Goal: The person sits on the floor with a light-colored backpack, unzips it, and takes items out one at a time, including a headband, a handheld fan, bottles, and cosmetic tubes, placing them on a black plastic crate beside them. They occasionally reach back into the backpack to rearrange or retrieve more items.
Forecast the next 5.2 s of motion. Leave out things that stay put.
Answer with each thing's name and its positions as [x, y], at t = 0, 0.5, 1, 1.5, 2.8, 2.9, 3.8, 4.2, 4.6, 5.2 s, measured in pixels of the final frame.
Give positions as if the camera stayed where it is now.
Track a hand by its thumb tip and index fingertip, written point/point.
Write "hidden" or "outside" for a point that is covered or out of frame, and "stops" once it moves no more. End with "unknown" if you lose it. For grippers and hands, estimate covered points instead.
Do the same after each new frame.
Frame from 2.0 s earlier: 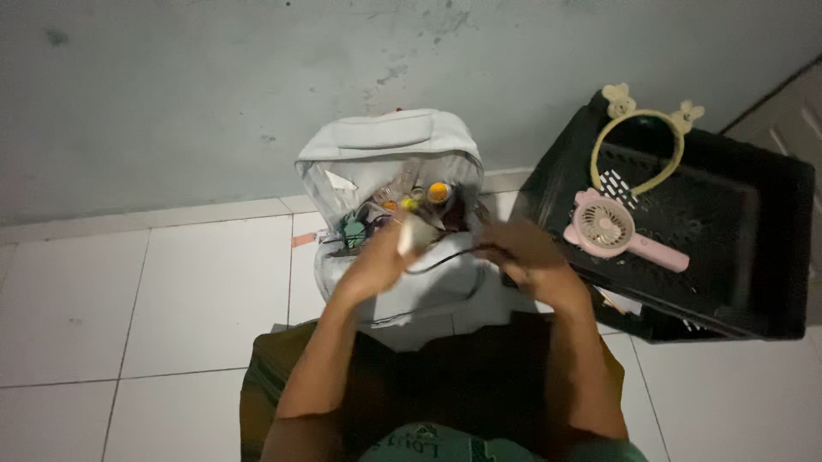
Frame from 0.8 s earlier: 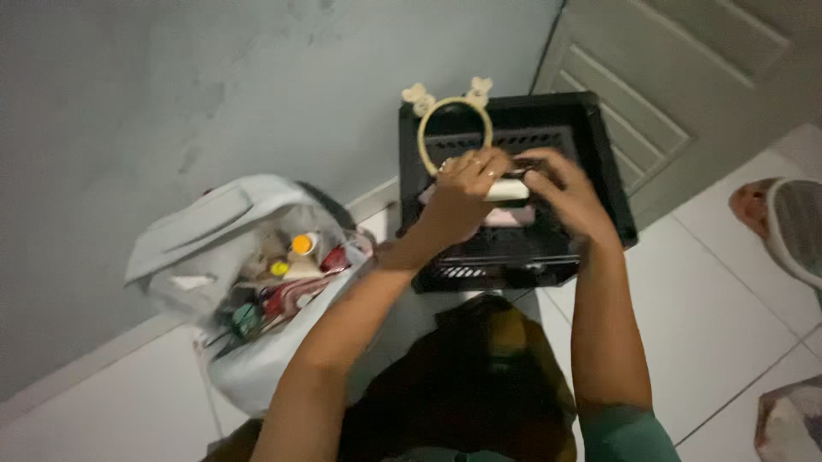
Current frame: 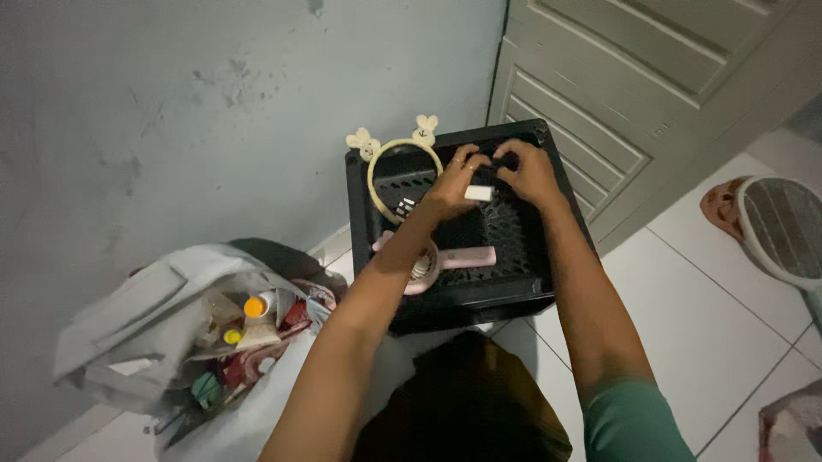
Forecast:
white charger with black cable: [478, 194] [461, 188] [464, 171] [466, 172] [479, 169] stops
thin dark-framed eyeglasses: hidden hidden hidden hidden hidden hidden hidden [166, 417] [219, 367] [377, 202]
left hand: [478, 199]/[487, 160] [450, 176]/[457, 163] [439, 193]/[436, 196] [444, 191]/[430, 176] [234, 333]/[235, 333] [208, 369]/[206, 369] [187, 447]/[167, 440] [126, 440]/[158, 439] [175, 380]/[198, 391] [350, 250]/[335, 232]
right hand: [499, 172]/[501, 157] [475, 199]/[467, 187] [473, 183]/[474, 175] [476, 153]/[479, 156] [244, 311]/[249, 303] [228, 353]/[230, 345] [229, 414]/[206, 399] [181, 403]/[173, 392] [246, 350]/[243, 341] [409, 200]/[412, 190]

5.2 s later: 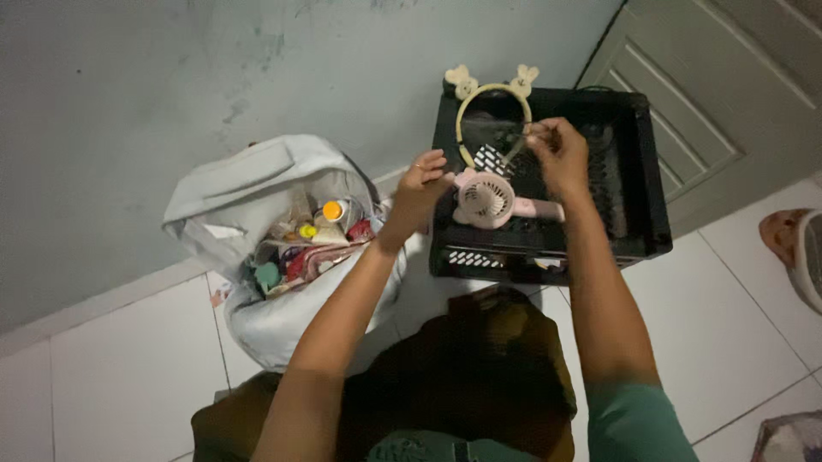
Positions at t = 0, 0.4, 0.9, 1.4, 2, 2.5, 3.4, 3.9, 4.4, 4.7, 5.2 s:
clear pouch with pink trim: [321, 258] [321, 258] [321, 258] [321, 258] [321, 258] [321, 258] [297, 279] [282, 261] [273, 249] [290, 254] [413, 301]
left hand: [452, 174]/[442, 153] [465, 180]/[456, 159] [455, 178]/[452, 160] [415, 192]/[413, 177] [342, 221]/[340, 210] [262, 301]/[254, 291] [302, 286]/[292, 271] [284, 271]/[278, 260] [232, 262]/[240, 252] [241, 264]/[247, 253] [385, 343]/[389, 336]
right hand: [529, 137]/[535, 128] [521, 128]/[524, 118] [520, 126]/[533, 105] [536, 135]/[544, 134] [517, 111]/[532, 104] [304, 266]/[300, 264] [317, 264]/[312, 263] [293, 261]/[284, 243] [320, 248]/[312, 245] [336, 248]/[332, 243] [456, 303]/[452, 302]

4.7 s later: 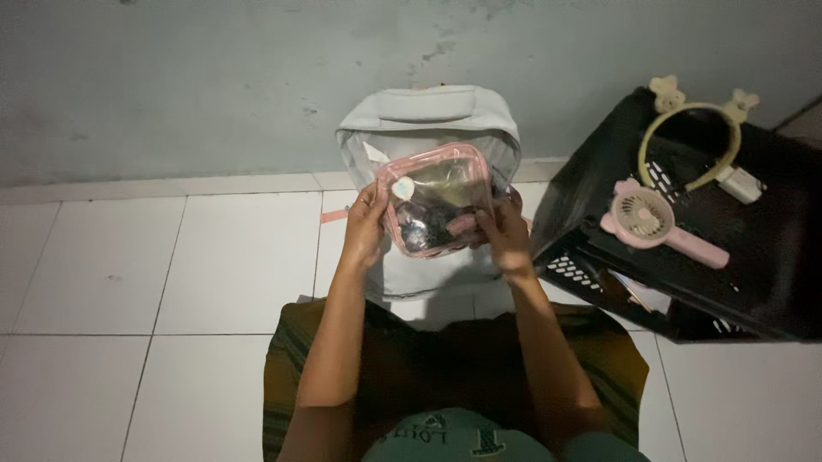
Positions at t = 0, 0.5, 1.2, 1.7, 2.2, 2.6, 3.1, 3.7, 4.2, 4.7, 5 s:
clear pouch with pink trim: [437, 200] [522, 292] [621, 294] hidden hidden hidden hidden hidden hidden hidden hidden
cream Moell cosmetic tube: [455, 196] [455, 196] [455, 196] [455, 196] [455, 196] [455, 196] [456, 193] [479, 163] [565, 149] [820, 183] outside
left hand: [385, 191]/[389, 182] [474, 317]/[477, 311] [603, 279]/[592, 267] [593, 291]/[586, 266] [567, 307]/[577, 294] [451, 241]/[449, 223] [439, 231]/[438, 209] [467, 207]/[450, 175] [570, 222]/[566, 198] [781, 242]/[791, 204] [790, 234]/[817, 209]
right hand: [480, 211]/[475, 205] [564, 312]/[557, 309] [652, 290]/[656, 288] [636, 264]/[643, 263] [592, 278]/[593, 276] [487, 243]/[490, 237] [469, 207]/[469, 203] [514, 130]/[516, 128] [589, 169]/[649, 115] [802, 227]/outside outside

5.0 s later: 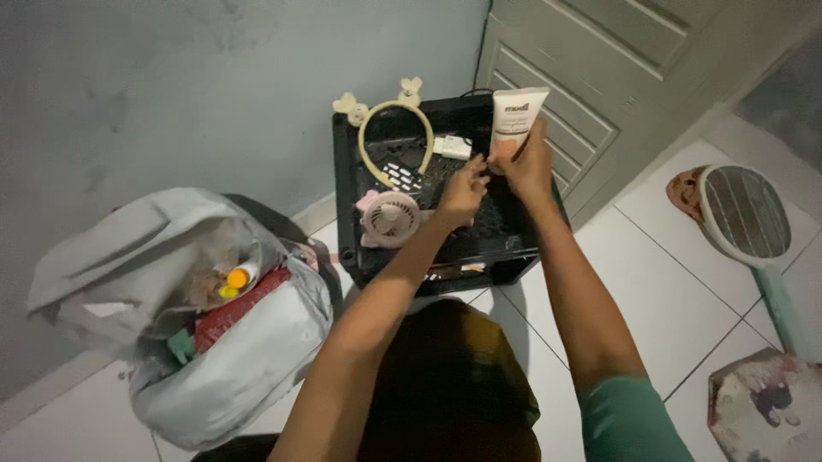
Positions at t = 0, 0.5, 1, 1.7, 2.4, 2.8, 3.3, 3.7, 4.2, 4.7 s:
white bottle with orange cap: [242, 277] [242, 277] [242, 277] [242, 277] [241, 276] [240, 275] [272, 254] [394, 197] [466, 162] [468, 155]
left hand: [479, 179]/[481, 154] [478, 180]/[481, 154] [482, 183]/[474, 151] [394, 199]/[390, 175] [250, 304]/[235, 292] [229, 308]/[215, 285] [276, 286]/[264, 261] [402, 222]/[384, 196] [468, 176]/[456, 146] [471, 168]/[465, 145]
right hand: [491, 157]/[522, 123] [485, 158]/[515, 126] [489, 151]/[541, 109] [374, 198]/[395, 174] [244, 299]/[235, 294] [231, 257]/[225, 240] [266, 261]/[258, 225] [422, 216]/[428, 184] [501, 195]/[511, 180] [489, 189]/[502, 173]

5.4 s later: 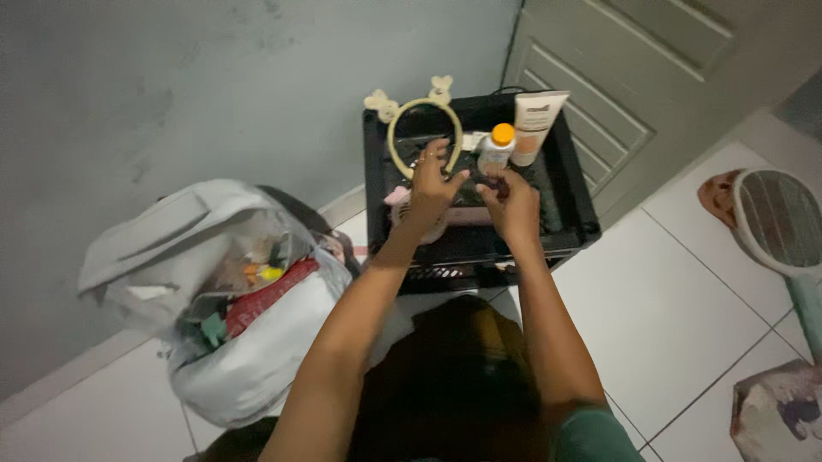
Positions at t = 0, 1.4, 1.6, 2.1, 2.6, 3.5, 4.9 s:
orange spray bottle with yellow cap: [266, 273] [235, 283] [219, 279] [259, 272] [321, 238] [522, 167] [517, 163]
left hand: [467, 172]/[446, 140] [245, 313]/[210, 304] [242, 301]/[205, 289] [265, 286]/[287, 281] [320, 259]/[324, 246] [494, 210]/[506, 181] [501, 207]/[502, 167]
right hand: [480, 188]/[491, 173] [247, 276]/[239, 265] [211, 266]/[204, 254] [239, 235]/[232, 215] [314, 260]/[320, 221] [516, 176]/[541, 156] [511, 176]/[530, 165]

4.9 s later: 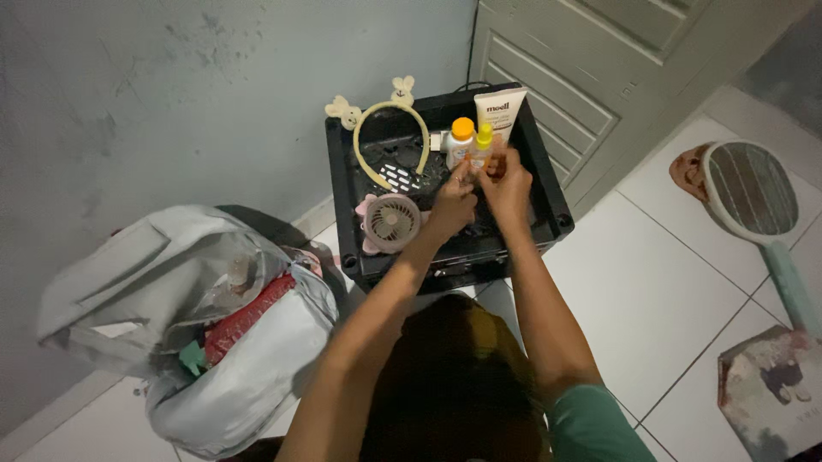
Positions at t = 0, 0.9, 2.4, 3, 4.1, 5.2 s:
clear spray bottle: [239, 273] [239, 273] hidden [184, 309] [320, 226] [431, 131]
left hand: [471, 199]/[467, 159] [461, 199]/[454, 161] [241, 284]/[230, 273] [177, 314]/[170, 302] [334, 245]/[321, 217] [448, 154]/[421, 123]
right hand: [475, 168]/[493, 155] [473, 177]/[496, 159] [242, 282]/[239, 263] [214, 328]/[213, 307] [334, 261]/[344, 223] [463, 220]/[470, 205]

